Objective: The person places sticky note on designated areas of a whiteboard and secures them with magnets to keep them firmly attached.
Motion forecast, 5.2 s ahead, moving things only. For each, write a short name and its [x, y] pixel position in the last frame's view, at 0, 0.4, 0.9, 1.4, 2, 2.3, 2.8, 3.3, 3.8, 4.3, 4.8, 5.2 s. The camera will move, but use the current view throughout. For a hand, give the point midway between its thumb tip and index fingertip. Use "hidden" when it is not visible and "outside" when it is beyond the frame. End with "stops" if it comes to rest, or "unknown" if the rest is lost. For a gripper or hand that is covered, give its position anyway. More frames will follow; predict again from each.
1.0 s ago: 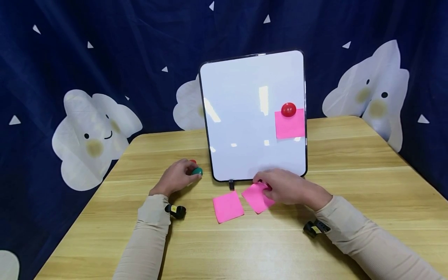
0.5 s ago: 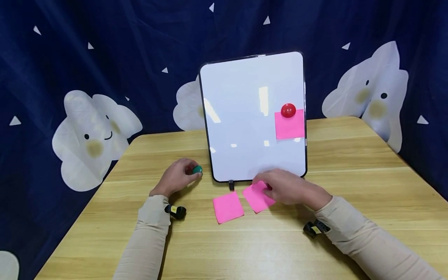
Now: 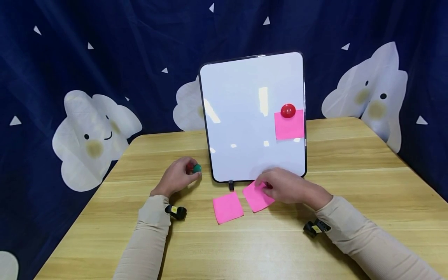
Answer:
pink sticky note: [258, 196] [259, 195] [259, 193] [258, 190] [258, 184] [258, 181] [258, 177] [258, 172] [259, 169] [259, 163] [261, 161] [263, 159]
green round magnet: [197, 168] [197, 166] [197, 164] [198, 162] [200, 159] [200, 157] [199, 156] [202, 155] [205, 156] [209, 155] [212, 157] [213, 157]
left hand: [197, 171] [197, 169] [197, 167] [197, 164] [199, 160] [198, 159] [199, 158] [201, 157] [205, 157] [209, 157] stops
right hand: [258, 191] [258, 190] [258, 187] [258, 185] [259, 181] [260, 179] [261, 175] [262, 171] [263, 168] [264, 164] [265, 162] [267, 160]

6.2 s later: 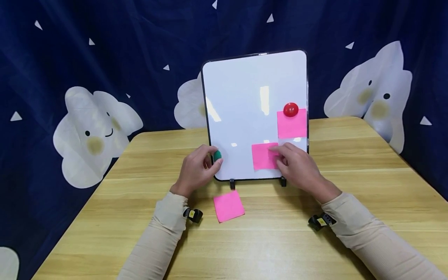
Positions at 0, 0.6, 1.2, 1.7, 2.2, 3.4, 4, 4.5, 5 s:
green round magnet: [217, 156] [220, 156] [229, 150] [238, 145] [245, 143] [259, 140] [263, 143] stops
left hand: [218, 158] [221, 158] [230, 152] [240, 147] [248, 144] [260, 141] [264, 144] stops

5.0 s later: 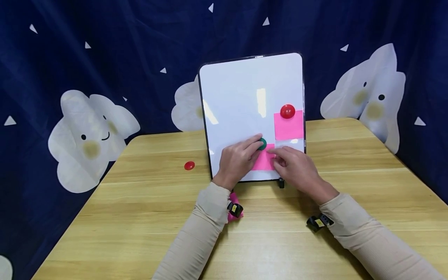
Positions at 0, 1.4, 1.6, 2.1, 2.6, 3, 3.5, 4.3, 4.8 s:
pink sticky note: [232, 210] [232, 210] [232, 210] [232, 210] [232, 210] [232, 210] [226, 207] stops
left hand: [261, 147] [232, 156] [228, 157] [206, 155] [191, 152] [189, 158] [191, 162] [191, 167] [190, 168]
right hand: [270, 158] [269, 159] [265, 165] [244, 179] [230, 191] [231, 199] [231, 202] [231, 205] [234, 211]

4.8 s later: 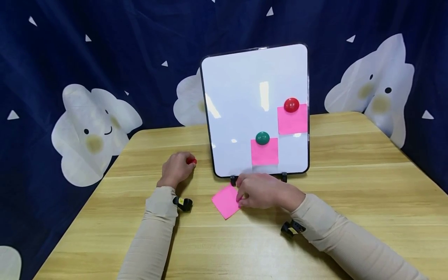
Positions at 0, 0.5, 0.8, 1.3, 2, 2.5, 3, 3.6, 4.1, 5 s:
pink sticky note: [228, 201] [231, 202] [234, 202] [239, 206] [241, 208] [242, 206] [241, 206] [238, 205] [238, 200] [236, 195]
right hand: [237, 206] [238, 206] [236, 201] [241, 205] [243, 204] [245, 206] [248, 205] [243, 202] [243, 199] [240, 195]

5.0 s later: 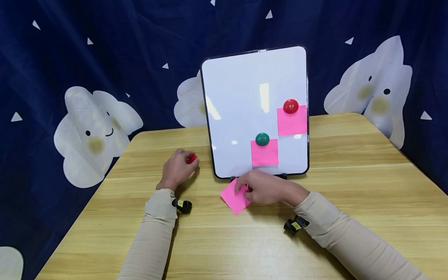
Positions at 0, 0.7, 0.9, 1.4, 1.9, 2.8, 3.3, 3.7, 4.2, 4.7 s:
pink sticky note: [237, 196] [235, 189] [235, 186] [234, 183] [234, 183] [234, 179] [233, 173] [234, 167] [233, 154] [229, 140]
red round magnet: [192, 158] [192, 156] [193, 155] [194, 152] [195, 147] [195, 142] [197, 140] [197, 138] [200, 137] [201, 137]
left hand: [194, 157] [195, 156] [195, 154] [196, 152] [196, 147] [196, 140] [198, 139] [198, 137] [199, 136] [201, 135]
right hand: [240, 196] [236, 188] [235, 187] [235, 183] [234, 180] [235, 179] [236, 176] [237, 171] [236, 158] [231, 143]

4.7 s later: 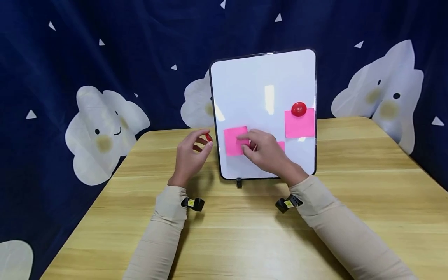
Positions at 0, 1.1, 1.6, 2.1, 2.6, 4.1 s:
pink sticky note: [237, 141] [234, 130] [233, 130] stops
red round magnet: [209, 138] [210, 138] [210, 137] [214, 138] [215, 138] [217, 123]
left hand: [209, 136] [210, 137] [211, 136] [214, 138] [216, 138] [219, 122]
right hand: [239, 144] [235, 132] stops

